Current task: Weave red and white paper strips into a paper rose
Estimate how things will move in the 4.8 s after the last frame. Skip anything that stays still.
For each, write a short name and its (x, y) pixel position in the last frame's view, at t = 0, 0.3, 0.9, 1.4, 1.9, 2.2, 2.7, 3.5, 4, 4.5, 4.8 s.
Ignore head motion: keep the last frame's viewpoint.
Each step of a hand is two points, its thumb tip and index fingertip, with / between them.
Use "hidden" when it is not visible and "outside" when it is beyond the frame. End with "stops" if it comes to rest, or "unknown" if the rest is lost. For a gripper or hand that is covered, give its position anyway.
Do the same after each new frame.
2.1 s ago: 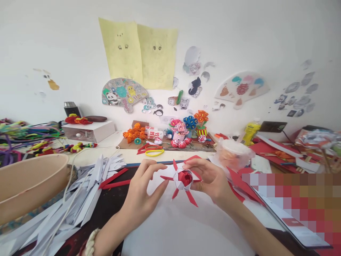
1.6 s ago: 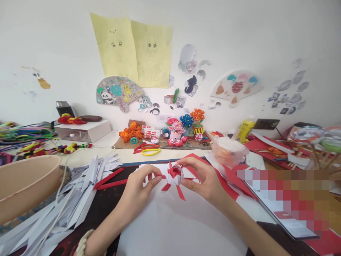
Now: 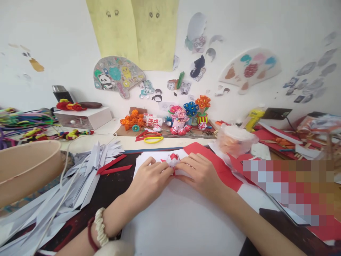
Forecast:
red and white woven paper rose: (173, 161) (175, 162) (174, 162) (173, 165) (172, 165) (173, 166) (172, 162) (174, 163) (171, 166) stops
left hand: (171, 172)/(171, 178) (171, 172)/(171, 179) (170, 174)/(172, 179) (173, 180)/(174, 184) (174, 182)/(174, 182) (174, 180)/(171, 185) (171, 171)/(172, 177) (174, 163)/(171, 172) (170, 160)/(170, 168) (174, 163)/(172, 169) (171, 164)/(171, 170)
right hand: (175, 173)/(176, 170) (177, 172)/(176, 175) (177, 174)/(174, 174) (179, 175)/(181, 185) (181, 177)/(181, 186) (182, 175)/(181, 185) (181, 168)/(180, 174) (178, 169)/(180, 174) (180, 173)/(180, 181) (177, 171)/(180, 180) (176, 174)/(177, 183)

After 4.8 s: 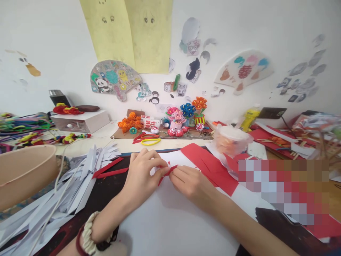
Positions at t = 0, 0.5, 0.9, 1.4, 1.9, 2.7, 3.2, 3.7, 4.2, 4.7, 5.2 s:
red and white woven paper rose: (165, 169) (164, 172) (165, 170) (165, 171) (165, 171) (170, 164) (169, 163) (169, 166) (171, 164) (172, 165) (168, 162)
left hand: (167, 166)/(167, 172) (164, 165)/(163, 172) (167, 164)/(164, 170) (164, 165)/(162, 171) (164, 165)/(160, 172) (169, 177)/(168, 180) (168, 176)/(167, 182) (170, 182)/(168, 188) (168, 176)/(169, 179) (166, 169)/(170, 174) (169, 167)/(169, 173)
right hand: (172, 176)/(174, 185) (172, 180)/(173, 189) (171, 174)/(173, 183) (172, 175)/(175, 186) (174, 175)/(175, 184) (177, 174)/(182, 173) (175, 174)/(179, 181) (177, 176)/(181, 186) (179, 170)/(175, 178) (178, 170)/(176, 175) (173, 171)/(180, 171)

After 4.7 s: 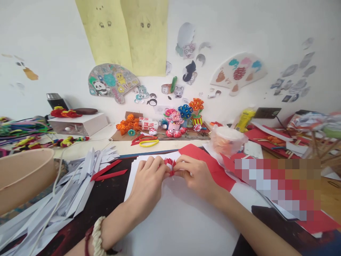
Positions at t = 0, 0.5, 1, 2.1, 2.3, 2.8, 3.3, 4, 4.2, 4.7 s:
left hand: (164, 170)/(168, 175) (167, 168)/(167, 174) (167, 166)/(166, 173) (165, 164)/(162, 172) (164, 163)/(160, 170) (171, 177)/(169, 179) (169, 174)/(168, 179) (170, 175)/(171, 178) (170, 174)/(170, 177) (169, 173)/(169, 176)
right hand: (176, 170)/(174, 176) (171, 171)/(177, 171) (172, 174)/(177, 182) (172, 180)/(172, 185) (175, 180)/(177, 185) (180, 170)/(181, 178) (174, 173)/(179, 173) (175, 170)/(179, 178) stops

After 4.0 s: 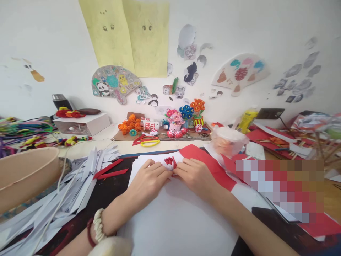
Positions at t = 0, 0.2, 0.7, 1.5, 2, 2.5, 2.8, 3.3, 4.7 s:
left hand: (170, 174)/(171, 178) (170, 173)/(170, 177) (169, 172)/(169, 175) (165, 174)/(171, 177) (163, 174)/(171, 180) (167, 175)/(171, 178) (164, 173)/(171, 179) (165, 167)/(164, 174) (165, 168)/(167, 170)

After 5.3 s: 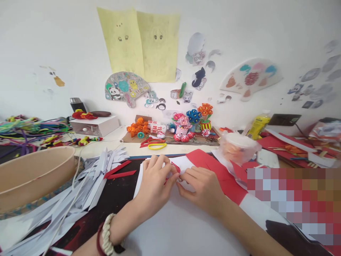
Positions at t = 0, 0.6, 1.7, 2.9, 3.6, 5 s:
red and white woven paper rose: (174, 170) (176, 172) (173, 174) (172, 173) (178, 176) (177, 172)
left hand: (175, 172)/(176, 177) (173, 167)/(174, 173) (172, 168)/(171, 175) (166, 167)/(167, 173) (171, 173)/(176, 181) (178, 170)/(178, 165)
right hand: (179, 177)/(185, 187) (180, 181)/(183, 192) (182, 181)/(185, 194) (182, 181)/(184, 193) (181, 177)/(172, 164) (182, 177)/(179, 154)

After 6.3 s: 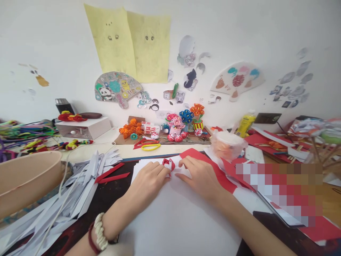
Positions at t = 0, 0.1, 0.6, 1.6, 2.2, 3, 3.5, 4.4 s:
left hand: (170, 176)/(169, 179) (170, 176)/(169, 179) (174, 178)/(172, 180) (172, 178)/(173, 179) (171, 176)/(174, 178) (172, 182)/(169, 190) (173, 184)/(169, 192) (171, 183)/(165, 193)
right hand: (177, 172)/(181, 171) (175, 175)/(180, 173) (176, 173)/(181, 178) (179, 175)/(181, 182) (179, 175)/(182, 184) (179, 178)/(178, 183) (179, 179)/(178, 184) (178, 180)/(180, 188)

